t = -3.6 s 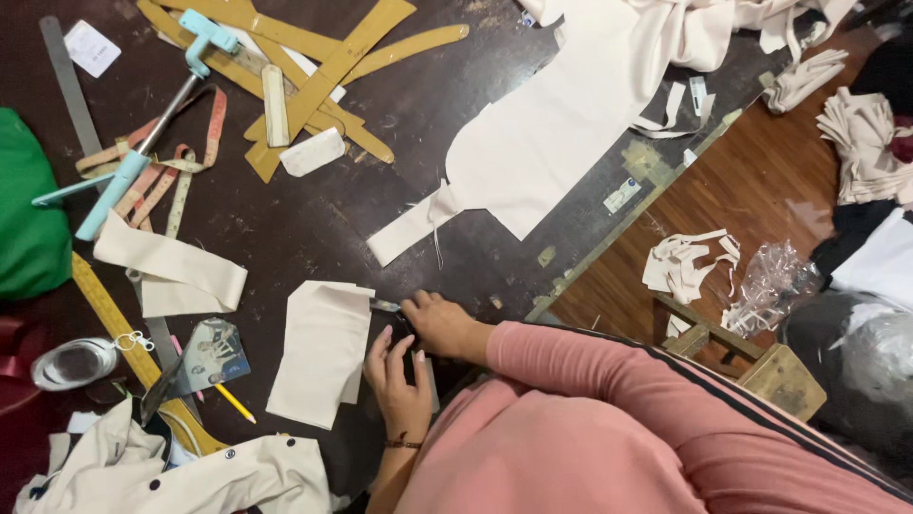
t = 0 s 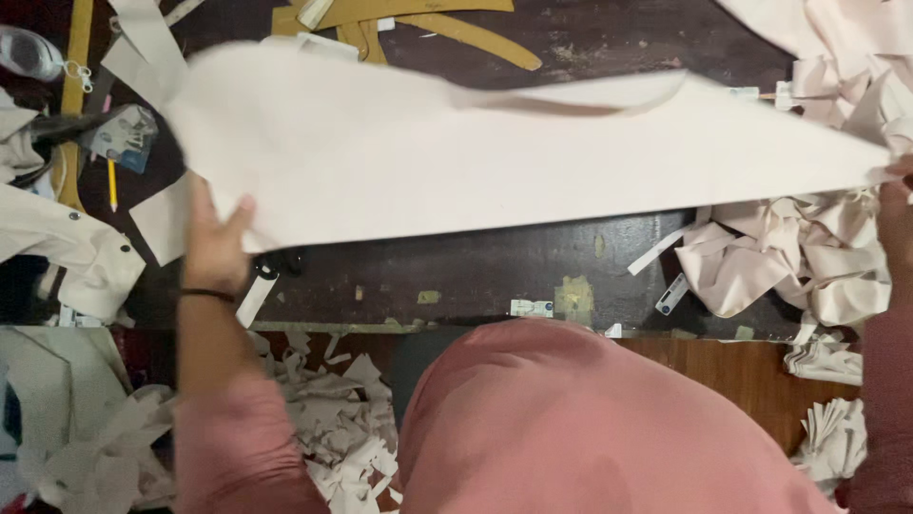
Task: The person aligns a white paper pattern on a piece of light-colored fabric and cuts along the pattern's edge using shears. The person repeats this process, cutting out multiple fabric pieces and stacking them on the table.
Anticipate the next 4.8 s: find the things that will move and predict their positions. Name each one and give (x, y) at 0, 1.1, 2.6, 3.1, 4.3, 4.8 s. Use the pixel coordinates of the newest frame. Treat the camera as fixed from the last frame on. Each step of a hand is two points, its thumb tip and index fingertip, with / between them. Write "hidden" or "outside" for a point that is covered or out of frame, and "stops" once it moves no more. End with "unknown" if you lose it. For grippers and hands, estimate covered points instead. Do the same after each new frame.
black shears: (281, 263) (281, 263) (299, 264) (283, 288) (328, 238) (424, 78)
long cream fabric piece: (478, 160) (465, 217) (455, 211) (426, 213) (427, 202) (427, 202)
narrow cream fabric offcut: (154, 57) (293, 109) (252, 148) (225, 158) outside hidden
left hand: (249, 200)/(210, 155) (312, 219)/(292, 208) (241, 206)/(222, 186) (210, 212)/(184, 192) outside (70, 438)/(59, 440)
right hand: (885, 173)/(888, 162) (342, 290)/(334, 249) (272, 289)/(302, 266) (282, 293)/(284, 325) (313, 265)/(341, 259) (335, 154)/(347, 137)

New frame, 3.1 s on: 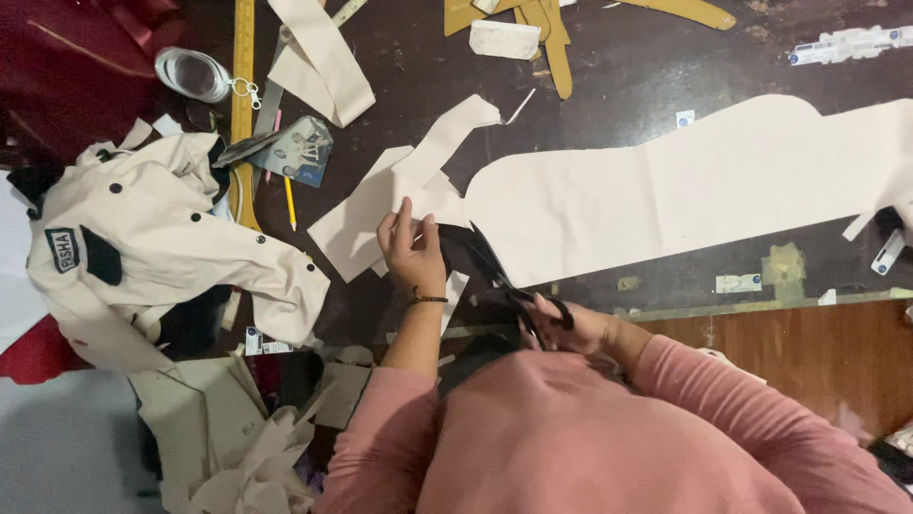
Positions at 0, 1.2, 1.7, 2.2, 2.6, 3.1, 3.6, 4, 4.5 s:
black shears: (511, 290) (536, 234) (606, 59) stops
long cream fabric piece: (671, 193) (668, 181) (668, 181) (693, 178) (738, 170) (748, 172) (724, 174) (731, 176) (729, 181)
narrow cream fabric offcut: (431, 163) (112, 360) hidden hidden hidden hidden hidden hidden hidden
left hand: (426, 221)/(406, 203) (134, 419)/(90, 441) (296, 468)/(281, 472) (471, 342)/(461, 320) (565, 283)/(561, 272) (610, 232)/(591, 224) (577, 234)/(561, 222) (601, 235)/(598, 208) (608, 255)/(599, 206)
right hand: (531, 293)/(524, 327) (532, 263)/(553, 254) (533, 146)/(549, 126) (541, 226)/(536, 204) (710, 210)/(713, 204) (734, 214)/(736, 202) (707, 224)/(707, 216) (720, 225)/(719, 217) (720, 228)/(719, 219)

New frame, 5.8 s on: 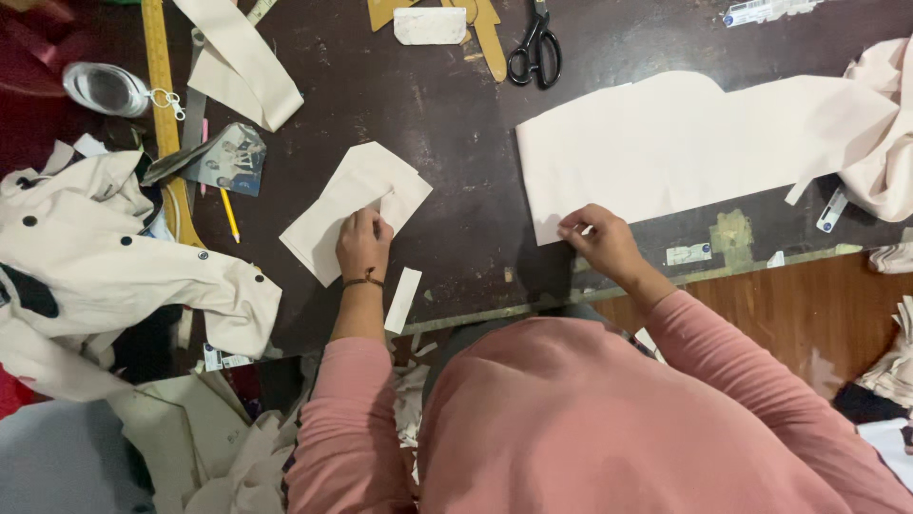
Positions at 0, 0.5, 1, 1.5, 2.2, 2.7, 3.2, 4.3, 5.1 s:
white pocket-shaped pattern piece: (367, 204) (405, 213) (574, 202) (601, 196) (605, 199) (590, 199) stops
left hand: (378, 221)/(375, 224) (432, 239)/(434, 234) (496, 234)/(495, 225) (535, 221)/(525, 212) (532, 209)/(512, 203) (513, 207)/(498, 196) (525, 200)/(518, 182) (529, 187)/(523, 184) (528, 185)/(520, 179)
right hand: (562, 230)/(563, 222) (443, 212)/(446, 224) (621, 192)/(623, 192) (656, 193)/(664, 186) (675, 182)/(680, 183) (690, 184)/(696, 182) (686, 187)/(690, 183) (650, 186)/(662, 183) (651, 185)/(663, 182)

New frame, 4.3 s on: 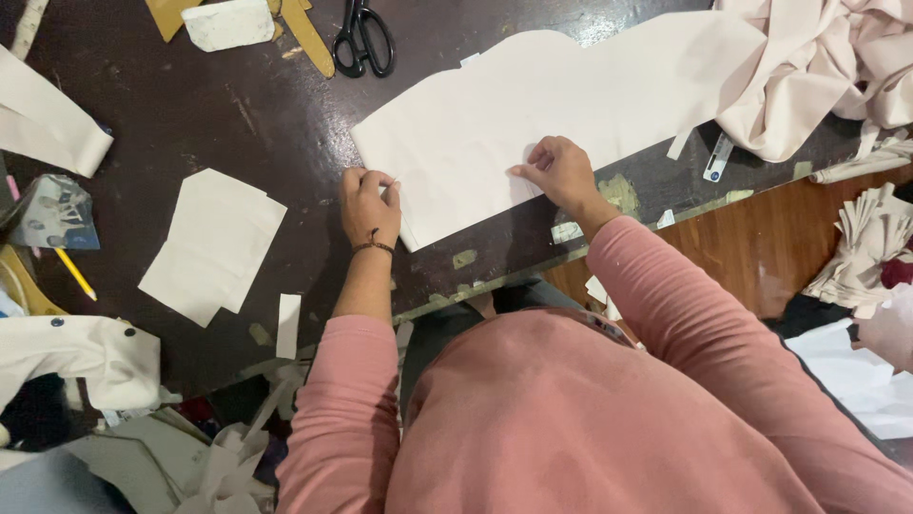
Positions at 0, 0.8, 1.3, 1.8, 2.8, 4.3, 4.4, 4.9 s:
left hand: (396, 187)/(386, 187) (390, 187)/(378, 183) (399, 232)/(359, 211) (384, 215)/(369, 198) (381, 213)/(347, 191) (396, 248)/(371, 234) (396, 248)/(373, 236) (394, 252)/(378, 241)
right hand: (517, 168)/(531, 162) (518, 168)/(532, 161) (570, 165)/(579, 164) (530, 168)/(532, 166) (498, 140)/(508, 139) (513, 205)/(518, 200) (508, 201)/(515, 199) (508, 191)/(509, 189)

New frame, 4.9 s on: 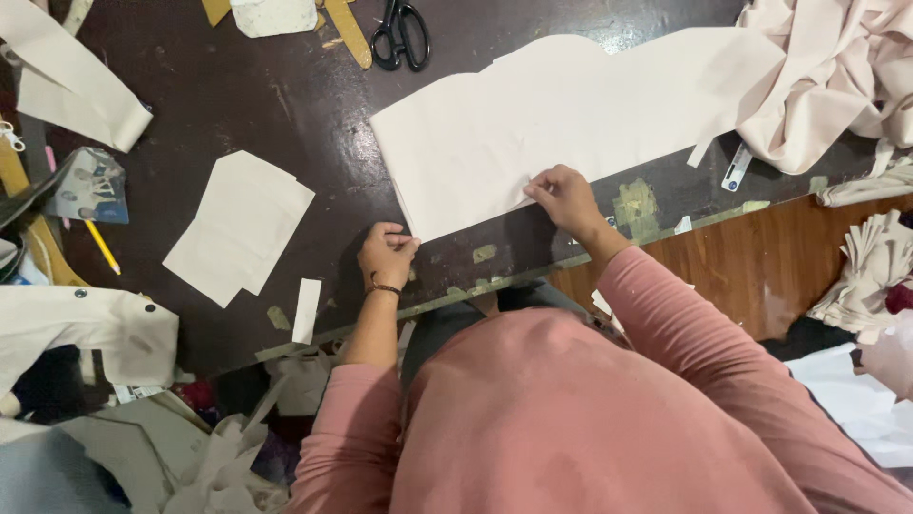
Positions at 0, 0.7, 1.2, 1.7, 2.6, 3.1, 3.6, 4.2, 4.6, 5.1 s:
black shears: (398, 21) (398, 21) (398, 21) (398, 21) (398, 21) (398, 21) (398, 21) (391, 10) (420, 31) (584, 276)
left hand: (415, 242)/(400, 231) (390, 187)/(377, 179) (383, 155)/(373, 154) (394, 196)/(380, 190) (413, 238)/(395, 223) (413, 236)/(407, 201) (414, 235)/(407, 198) (393, 293)/(386, 267) (380, 312)/(382, 298) (504, 234)/(517, 196)
right hand: (532, 188)/(533, 186) (537, 155)/(542, 151) (521, 111)/(527, 107) (533, 155)/(539, 150) (537, 199)/(540, 197) (536, 198)/(540, 197) (532, 194)/(542, 195) (405, 64)/(417, 56) (434, 50)/(439, 49) (565, 297)/(581, 306)

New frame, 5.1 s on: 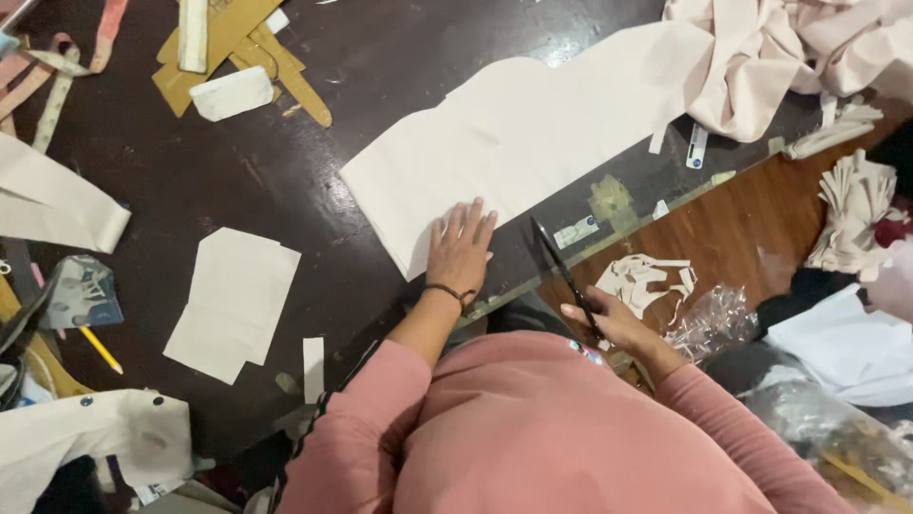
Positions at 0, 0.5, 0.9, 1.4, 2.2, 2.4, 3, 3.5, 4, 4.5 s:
black shears: (571, 281) (551, 269) (548, 266) (545, 255) (532, 234) (527, 227) (542, 182) (533, 177) (531, 153) (508, 148)
left hand: (486, 256)/(491, 218) (498, 261)/(502, 224) (499, 262)/(503, 225) (497, 265)/(503, 227) (496, 263)/(501, 228) (497, 261)/(501, 227) (478, 233)/(488, 215) (480, 232)/(491, 213) (453, 234)/(444, 205) (465, 243)/(432, 211)
right hand: (558, 305)/(576, 310) (532, 300)/(550, 301) (532, 298)/(553, 303) (528, 288)/(550, 292) (517, 268)/(543, 274) (514, 262)/(542, 269) (545, 222)/(569, 211) (547, 220)/(566, 206) (549, 179)/(566, 159) (536, 166)/(550, 139)

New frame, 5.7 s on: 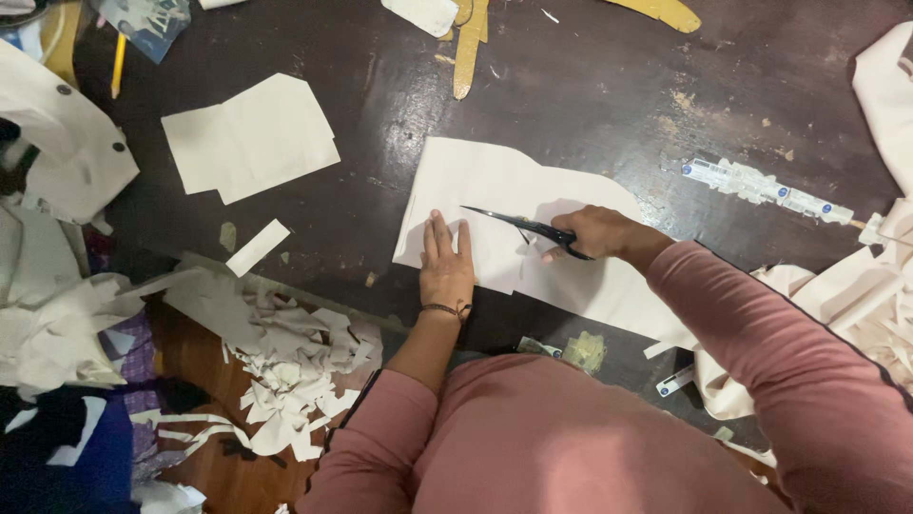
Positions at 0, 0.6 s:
black shears: (531, 226) (493, 218)
right hand: (541, 257)/(561, 246) (499, 252)/(527, 239)

